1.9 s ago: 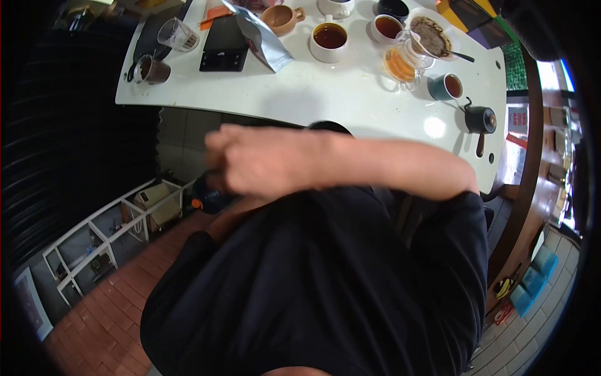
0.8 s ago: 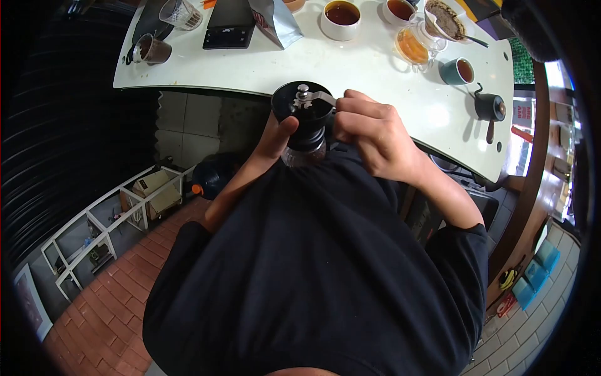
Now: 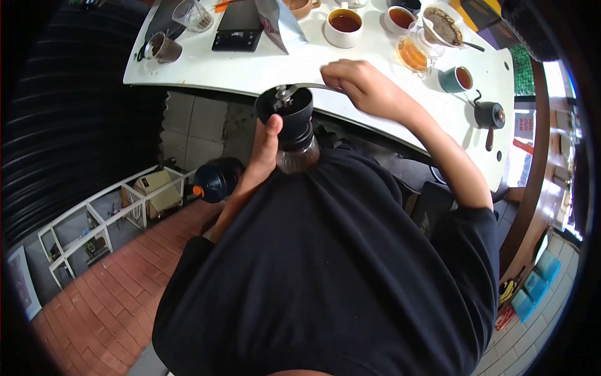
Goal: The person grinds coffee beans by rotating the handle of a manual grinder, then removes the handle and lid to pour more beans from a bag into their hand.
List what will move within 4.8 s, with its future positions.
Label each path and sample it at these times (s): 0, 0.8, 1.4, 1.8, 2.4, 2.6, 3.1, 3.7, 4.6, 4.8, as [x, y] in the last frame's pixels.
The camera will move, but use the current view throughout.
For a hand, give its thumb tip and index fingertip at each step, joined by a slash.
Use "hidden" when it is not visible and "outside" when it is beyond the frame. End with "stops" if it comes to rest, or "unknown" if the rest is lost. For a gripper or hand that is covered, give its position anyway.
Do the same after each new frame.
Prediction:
black manual coffee grinder: [289, 122] [320, 101] [291, 140] [303, 136] [317, 121] [308, 127] [305, 123] [304, 128] [287, 139] [293, 135]
left hand: [273, 116]/[298, 103] [247, 41]/[352, 74] [222, 117]/[319, 106] [228, 107]/[325, 108] [263, 73]/[352, 94] [244, 103]/[346, 95] [224, 95]/[321, 91] [242, 96]/[342, 101] [221, 114]/[312, 110] [229, 114]/[318, 109]
right hand: [334, 87]/[324, 84] [157, 103]/[169, 91] [290, 62]/[298, 64] [369, 75]/[369, 78] [183, 97]/[194, 90] [225, 75]/[236, 69] [356, 77]/[353, 79] [253, 60]/[260, 52] [310, 67]/[317, 68] [363, 94]/[337, 96]

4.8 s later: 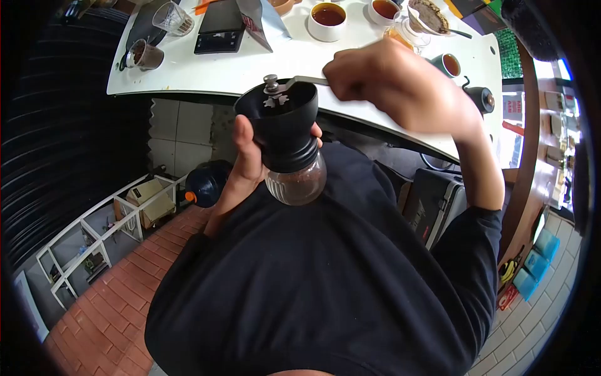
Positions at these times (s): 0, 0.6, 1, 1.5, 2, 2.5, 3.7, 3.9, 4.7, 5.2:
black manual coffee grinder: [285, 135] [303, 168] [305, 179] [296, 160] [273, 126] [300, 106] [318, 93] [305, 93] [322, 101] [286, 134]
left hand: [217, 118]/[308, 106] [267, 220]/[311, 141] [291, 241]/[300, 144] [300, 216]/[274, 127] [326, 163]/[232, 56] [323, 96]/[265, 27] [350, 88]/[308, 10] [343, 94]/[289, 15] [340, 130]/[308, 75] [292, 159]/[291, 120]
right hand: [355, 88]/[328, 92] [283, 51]/[272, 47] [414, 130]/[409, 124] [389, 245]/[392, 220] [410, 132]/[429, 116] [409, 140]/[423, 129] [400, 160]/[414, 148] [385, 179]/[399, 165] [250, 217]/[234, 205] [332, 75]/[326, 69]

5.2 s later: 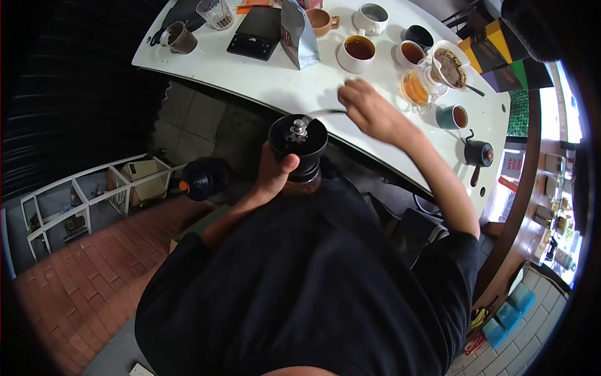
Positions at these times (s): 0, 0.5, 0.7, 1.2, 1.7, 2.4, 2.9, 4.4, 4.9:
black manual coffee grinder: [300, 150] [345, 142] [338, 163] [337, 140] [342, 164] [362, 141] [324, 141] [330, 164] [322, 143]
left hand: [301, 174]/[305, 139] [339, 164]/[332, 134] [336, 193]/[336, 143] [327, 149]/[321, 132] [336, 197]/[339, 139] [334, 184]/[335, 141] [332, 152]/[323, 123] [348, 206]/[334, 124] [348, 186]/[320, 96]
right hand: [352, 107]/[348, 100] [275, 184]/[271, 163] [278, 109]/[281, 101] [275, 205]/[267, 181] [262, 120]/[264, 114] [270, 177]/[270, 153] [344, 199]/[341, 177] [420, 156]/[414, 149] [384, 219]/[381, 202]

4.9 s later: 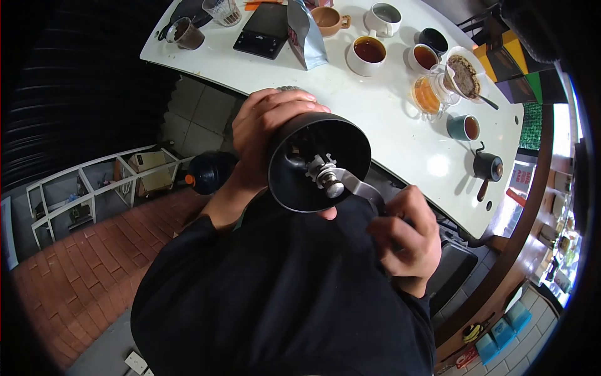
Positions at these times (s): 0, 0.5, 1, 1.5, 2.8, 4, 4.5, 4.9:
black manual coffee grinder: [316, 159] [313, 135] [301, 133] [299, 125] [380, 104] [366, 101] [357, 96] [367, 100]
silver coffee bean bag: hidden hidden hidden hidden hidden [303, 15] [290, 21] outside
left hand: [341, 206]/[314, 110] [329, 120]/[311, 86] [319, 114]/[295, 84] [318, 112]/[291, 65] [376, 151]/[371, 78] [328, 31]/outside [302, 38]/outside [270, 19]/outside
right hand: [379, 240]/[375, 223] [344, 256]/[339, 245] [339, 262]/[334, 253] [341, 261]/[334, 245] [377, 152]/[418, 110] [345, 111]/[364, 94] [335, 106]/[353, 92] [333, 106]/[350, 96]

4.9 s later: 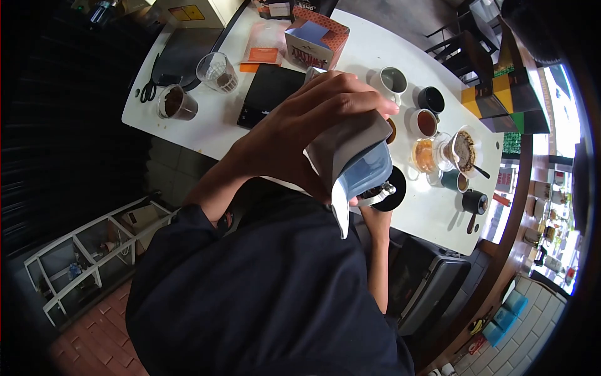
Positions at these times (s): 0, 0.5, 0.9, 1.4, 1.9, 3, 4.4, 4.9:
black manual coffee grinder: [385, 190] [397, 195] [409, 200] stops
silver coffee bean bag: [346, 150] [383, 177] [406, 183] [438, 211] [426, 208] [410, 185] [409, 184] [402, 187]
left hand: [351, 194]/[395, 109] [365, 208]/[436, 161] [374, 197]/[442, 190] [404, 231]/[466, 214] [399, 228]/[456, 214] [381, 213]/[446, 196] [372, 213]/[443, 203] [372, 214]/[441, 198]
right hand: [353, 195]/[367, 182] [374, 216]/[408, 189] [430, 232]/[434, 216] [452, 239]/[451, 225] [447, 211]/[451, 198] [426, 184]/[421, 168] [418, 185]/[409, 171] [416, 189]/[409, 178]

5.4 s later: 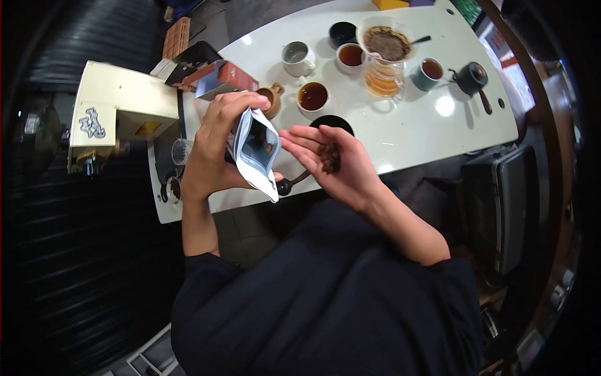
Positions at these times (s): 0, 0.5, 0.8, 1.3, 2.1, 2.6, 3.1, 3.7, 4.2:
silver coffee bean bag: [252, 150] [252, 171] [251, 166] [220, 162] [229, 151] [227, 155] [236, 135] [244, 141] [254, 131]
handful of coffee beans: [330, 157] [343, 152] [351, 149] [366, 144] [369, 157] [368, 163] [367, 164] [358, 171] [388, 164]
left hand: [281, 173]/[263, 99] [280, 203]/[252, 116] [280, 195]/[249, 109] [275, 187]/[225, 111] [261, 178]/[219, 109] [260, 181]/[215, 109] [239, 146]/[203, 102] [217, 139]/[227, 101] [228, 118]/[230, 110]
right hand: [325, 127]/[292, 132] [323, 135]/[320, 153] [329, 130]/[348, 156] [375, 118]/[338, 102] [384, 122]/[334, 103] [376, 131]/[333, 107] [376, 135]/[335, 109] [354, 146]/[319, 132] [390, 143]/[363, 127]

